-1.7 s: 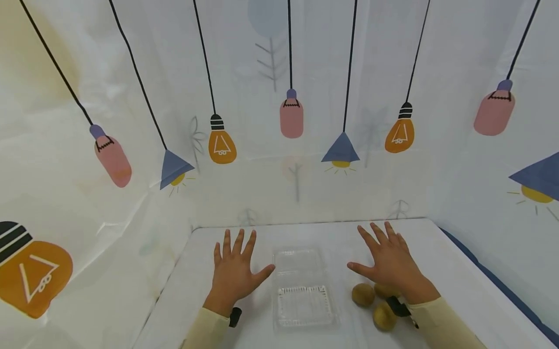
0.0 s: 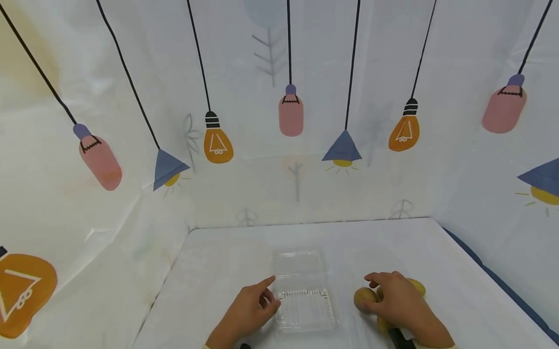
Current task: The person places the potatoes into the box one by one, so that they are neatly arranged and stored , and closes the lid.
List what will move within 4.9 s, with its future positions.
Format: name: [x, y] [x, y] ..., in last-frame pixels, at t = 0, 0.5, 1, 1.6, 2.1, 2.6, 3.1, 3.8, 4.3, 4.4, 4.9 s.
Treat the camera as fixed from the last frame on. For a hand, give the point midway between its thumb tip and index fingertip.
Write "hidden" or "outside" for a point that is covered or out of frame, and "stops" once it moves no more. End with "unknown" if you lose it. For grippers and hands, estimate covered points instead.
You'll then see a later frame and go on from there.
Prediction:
round yellow potato: [365, 300] [365, 300] [366, 299] [365, 300] [364, 299] [364, 299] [364, 299] [359, 293] [347, 283] [344, 283] [329, 284]
right hand: [363, 298] [366, 302] [365, 305] [364, 306] [364, 306] [364, 307] [364, 306] [358, 299] [346, 288] [343, 288] [328, 289]

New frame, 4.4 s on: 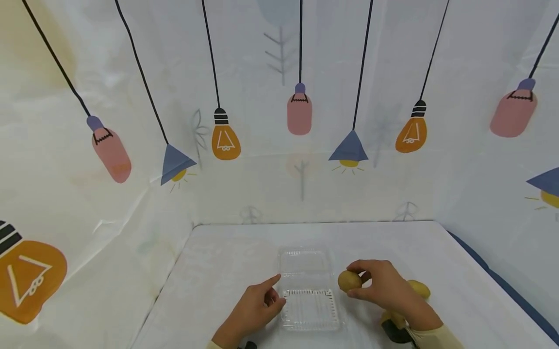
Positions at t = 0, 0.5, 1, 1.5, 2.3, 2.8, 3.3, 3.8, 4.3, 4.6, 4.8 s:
round yellow potato: [349, 282] [334, 282] [324, 283] [310, 285] [299, 300] [292, 309] stops
right hand: [348, 287] [333, 288] [322, 289] [309, 291] [301, 306] [293, 313] [293, 318] [292, 318] [297, 313] [303, 308] [313, 305]

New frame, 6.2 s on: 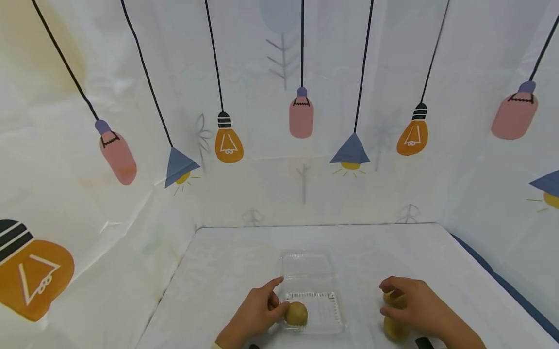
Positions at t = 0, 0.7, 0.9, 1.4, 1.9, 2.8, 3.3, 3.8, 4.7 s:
oval yellow potato: [396, 328] [396, 328] [396, 328] [396, 327] [396, 327] [394, 326] [389, 323] [388, 321] [386, 318]
right hand: [383, 306] [392, 307] [392, 310] [394, 320] [394, 326] [393, 329] [387, 324] stops

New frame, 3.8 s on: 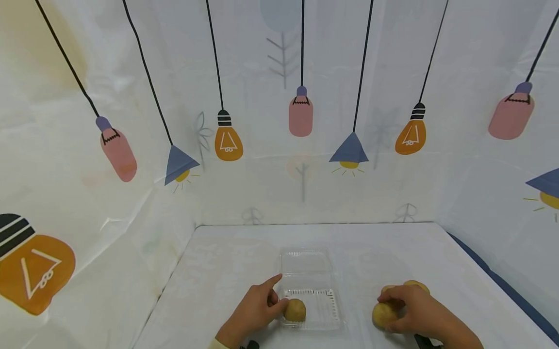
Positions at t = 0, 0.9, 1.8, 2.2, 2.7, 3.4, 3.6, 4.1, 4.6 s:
oval yellow potato: [385, 316] [382, 313] [378, 311] [374, 304] [366, 293] [352, 280] [344, 279] [324, 280] [314, 280]
right hand: [386, 321] [383, 320] [379, 319] [374, 311] [366, 299] [352, 287] [344, 286] [324, 287] [312, 287]

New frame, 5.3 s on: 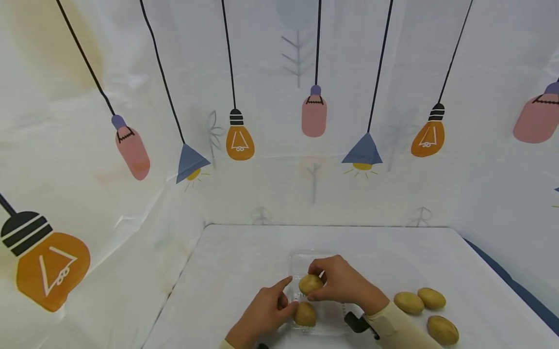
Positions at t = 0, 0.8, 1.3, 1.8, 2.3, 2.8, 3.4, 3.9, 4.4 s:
oval yellow potato: [311, 285] [304, 292] [304, 292] [303, 293] [304, 293] stops
right hand: [310, 294] [301, 300] [305, 298] [305, 300] [306, 300] [307, 301] stops

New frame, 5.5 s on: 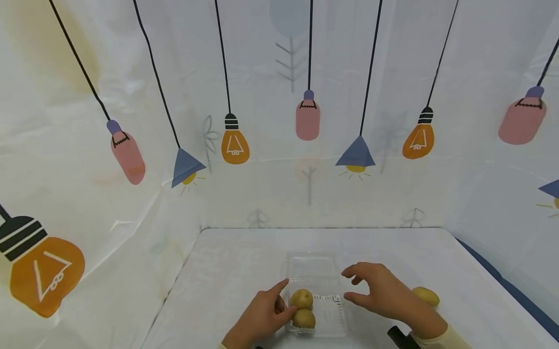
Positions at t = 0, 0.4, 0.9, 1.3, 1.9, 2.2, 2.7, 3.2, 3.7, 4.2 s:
right hand: [345, 292] [368, 296] [384, 296] [397, 292] [403, 294] [405, 294] [406, 298] [405, 303] [403, 305] [400, 307]

